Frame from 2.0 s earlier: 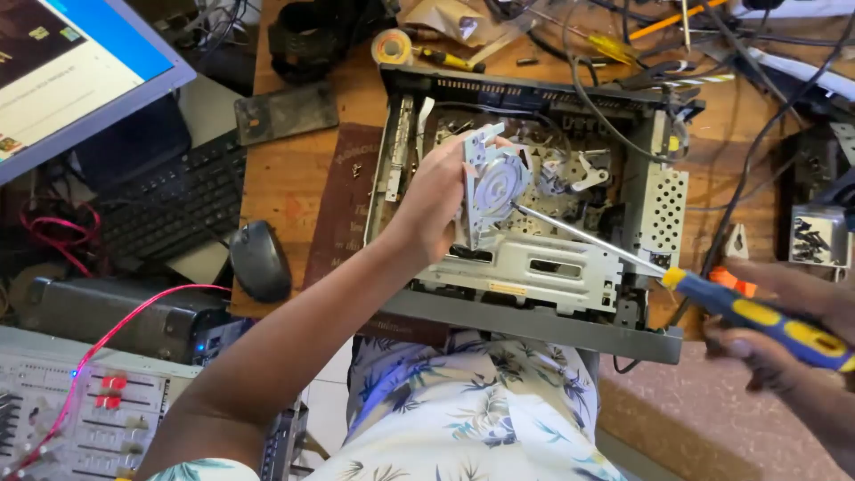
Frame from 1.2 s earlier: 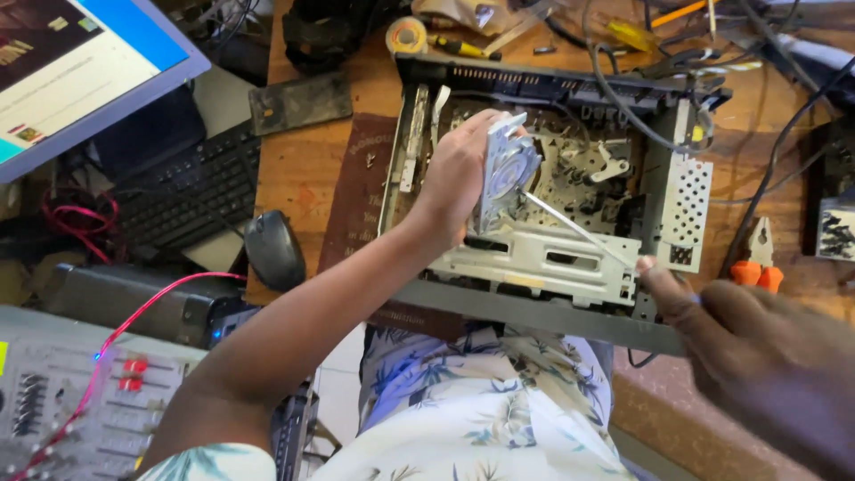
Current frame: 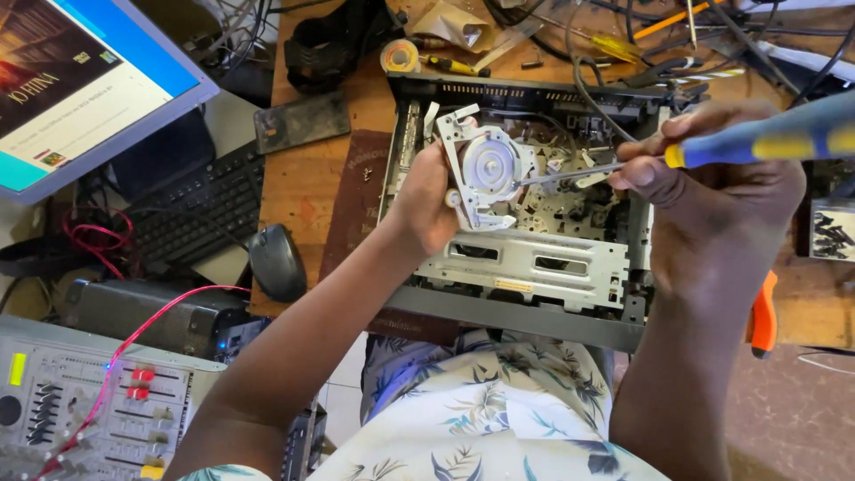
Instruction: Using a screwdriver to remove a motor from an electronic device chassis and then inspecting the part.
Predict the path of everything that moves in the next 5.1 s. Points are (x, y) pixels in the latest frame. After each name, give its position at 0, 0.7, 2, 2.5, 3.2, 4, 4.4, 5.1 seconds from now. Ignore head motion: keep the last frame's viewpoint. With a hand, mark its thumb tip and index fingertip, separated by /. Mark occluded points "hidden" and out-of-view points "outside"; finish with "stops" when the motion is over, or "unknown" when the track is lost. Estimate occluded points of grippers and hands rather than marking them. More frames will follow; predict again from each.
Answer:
blue and yellow screwdriver: (695, 154) (695, 161) (692, 166) (719, 153) (746, 139) (612, 165) (566, 191) (580, 189)
round silver motor with orange ribbon cable: (490, 166) (490, 164) (488, 165) (489, 164) (495, 192) (499, 188) (504, 223) (357, 168)
metal motor mounting bracket: (465, 168) (463, 166) (464, 167) (463, 166) (468, 188) (466, 188) (478, 227) (546, 223)
left hand: (465, 138)/(509, 139) (465, 139)/(510, 142) (458, 135)/(507, 139) (462, 129)/(508, 133) (488, 148)/(531, 154) (498, 143)/(519, 149) (494, 179)/(508, 166) (374, 148)/(387, 161)
right hand: (625, 161)/(681, 131) (620, 157)/(667, 130) (632, 169)/(678, 142) (673, 149)/(722, 132) (700, 131)/(755, 124) (567, 164)/(549, 164) (522, 207)/(537, 199) (545, 191)/(558, 208)

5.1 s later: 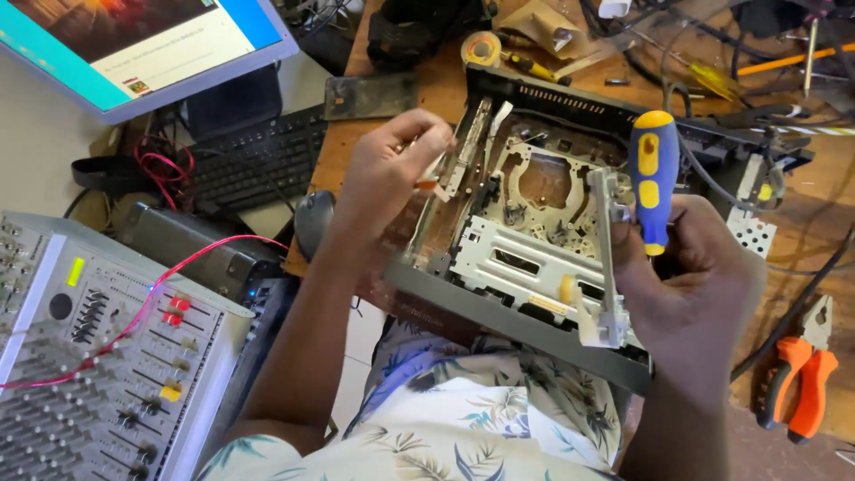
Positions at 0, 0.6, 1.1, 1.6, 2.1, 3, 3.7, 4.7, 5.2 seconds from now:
blue and yellow screwdriver: (655, 224) (659, 215) (661, 210) (666, 206) (679, 209) (677, 211) (680, 210) (702, 207) (695, 216)
round silver motor with orange ribbon cable: (425, 154) (404, 166) (516, 237) (505, 240) (506, 249) (362, 151) (376, 155) (613, 199) (602, 215)
metal motor mounting bracket: (608, 251) (618, 234) (602, 220) (592, 213) (600, 200) (395, 111) (425, 147) stops
left hand: (447, 137)/(456, 153) (417, 166)/(403, 181) (573, 271)/(577, 242) (548, 263)/(566, 220) (553, 274)/(555, 249) (385, 142)/(379, 140) (404, 137)/(409, 147) (588, 153)/(641, 170) (571, 178)/(652, 162)
right hand: (615, 218)/(625, 239) (633, 204)/(635, 207) (638, 204)/(653, 211) (641, 202)/(660, 205) (653, 195)/(679, 199) (641, 191)/(672, 192) (646, 188)/(671, 196) (651, 199)/(654, 184) (648, 200)/(646, 205)

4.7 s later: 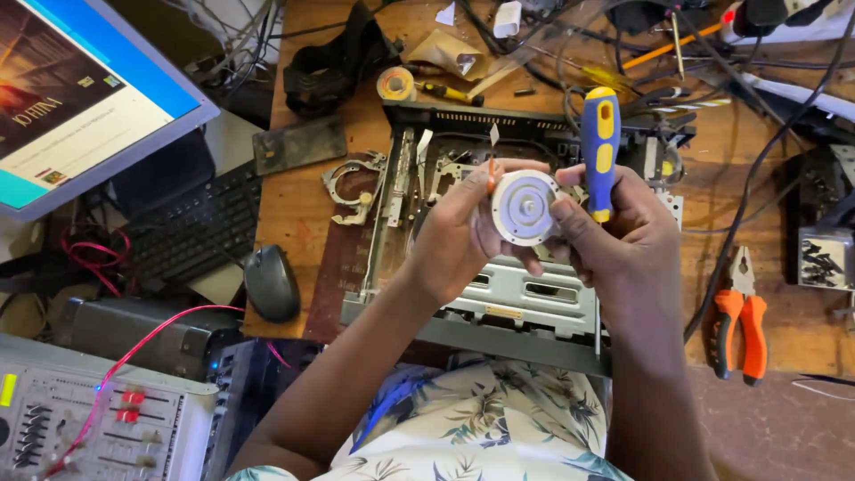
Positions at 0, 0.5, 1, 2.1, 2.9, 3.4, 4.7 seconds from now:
blue and yellow screwdriver: (601, 200) (596, 210) (614, 203) (610, 202) (739, 220) hidden hidden
round silver motor with orange ribbon cable: (526, 207) (519, 224) (526, 207) (554, 230) (540, 204) (534, 218) (498, 245)
left hand: (495, 170)/(545, 176) (483, 196)/(551, 168) (504, 205)/(542, 159) (533, 261)/(541, 197) (529, 236)/(547, 160) (521, 256)/(542, 192) (495, 198)/(528, 216)
right hand: (557, 202)/(558, 187) (554, 204)/(555, 207) (575, 191)/(570, 190) (572, 192)/(565, 199) (720, 240)/(762, 184) (721, 229)/(734, 199) (510, 239)/(511, 206)

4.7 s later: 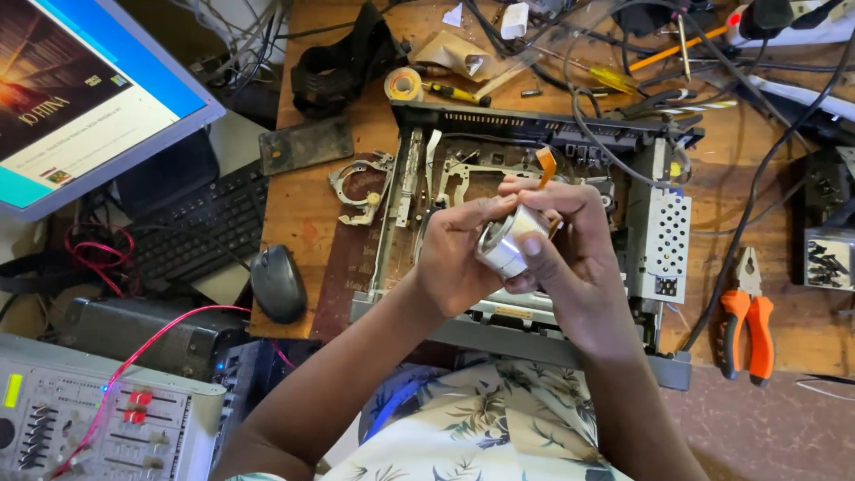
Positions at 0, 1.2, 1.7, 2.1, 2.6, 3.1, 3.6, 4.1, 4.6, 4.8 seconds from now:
round silver motor with orange ribbon cable: (512, 243) (497, 225) (510, 216) (527, 214) (530, 212) (541, 232) (538, 216) (549, 216) (537, 231) (538, 238)
left hand: (507, 196)/(540, 215) (496, 170)/(526, 192) (506, 167)/(526, 186) (523, 197)/(548, 198) (519, 191)/(524, 210) (537, 209)/(548, 215) (522, 192)/(553, 202) (543, 206)/(561, 166) (536, 221)/(542, 195) (547, 205)/(567, 187)
right hand: (525, 237)/(526, 204) (494, 254)/(524, 197) (511, 239)/(527, 194) (498, 242)/(542, 170) (524, 234)/(539, 179) (566, 205)/(557, 188) (508, 257)/(546, 166) (520, 237)/(556, 178) (521, 239)/(531, 206) (539, 228)/(533, 210)

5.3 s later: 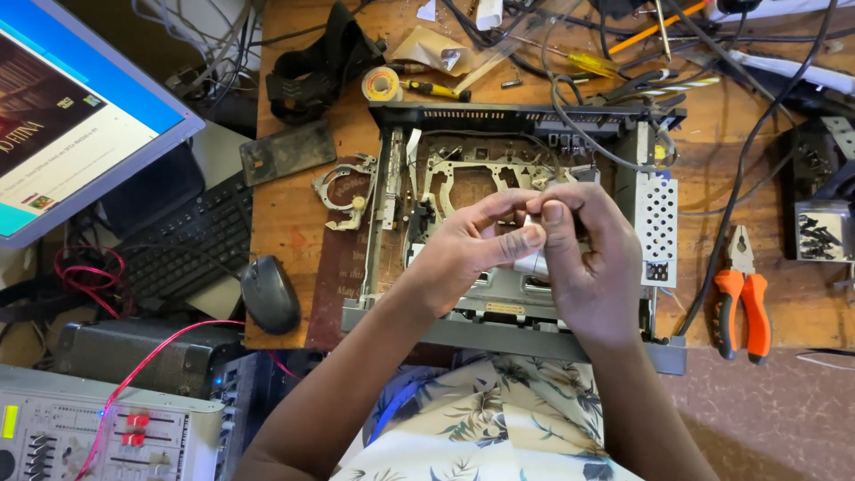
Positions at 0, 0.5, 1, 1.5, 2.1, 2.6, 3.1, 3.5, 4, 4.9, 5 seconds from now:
round silver motor with orange ribbon cable: (534, 247) (519, 219) (519, 224) (527, 232) (536, 251) (521, 218) (559, 211) (551, 226) (553, 226) (509, 181) (513, 187)
left hand: (546, 232)/(553, 201) (512, 199)/(538, 181) (516, 200)/(542, 193) (526, 210)/(554, 199) (547, 231)/(567, 193) (510, 211)/(525, 178) (540, 254)/(546, 168) (548, 262)/(553, 185) (553, 263)/(547, 181) (469, 179)/(499, 163) (477, 183)/(495, 167)
right hand: (556, 198)/(536, 204) (494, 258)/(533, 186) (496, 259)/(535, 200) (518, 238)/(545, 224) (558, 212)/(557, 219) (497, 259)/(530, 177) (552, 229)/(569, 177) (561, 225)/(569, 200) (540, 233)/(551, 184) (532, 239)/(568, 167) (536, 234)/(567, 166)

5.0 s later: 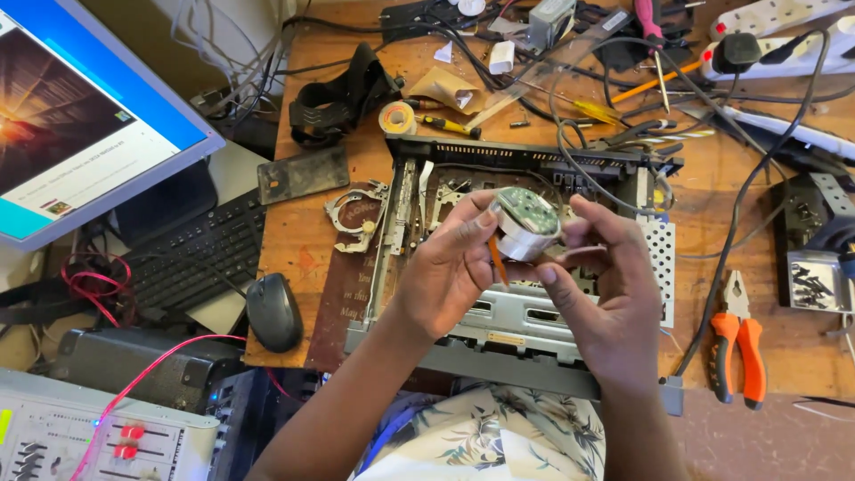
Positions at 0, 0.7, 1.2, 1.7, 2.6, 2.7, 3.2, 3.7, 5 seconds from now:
round silver motor with orange ribbon cable: (526, 223) (527, 235) (531, 235) (524, 233) (511, 226) stops
left hand: (494, 217)/(509, 203) (504, 234)/(518, 200) (500, 221)/(518, 214) (502, 229)/(500, 207) (503, 236)/(478, 204) (501, 234)/(477, 202) (501, 229)/(488, 204) (501, 228)/(500, 198) (504, 235)/(504, 202)
right hand: (547, 268)/(579, 207) (569, 253)/(585, 202) (562, 253)/(566, 211) (581, 253)/(578, 220) (541, 270)/(544, 261) (543, 269)/(546, 258) (576, 248)/(557, 230) (570, 255)/(553, 226) (573, 254)/(559, 228)

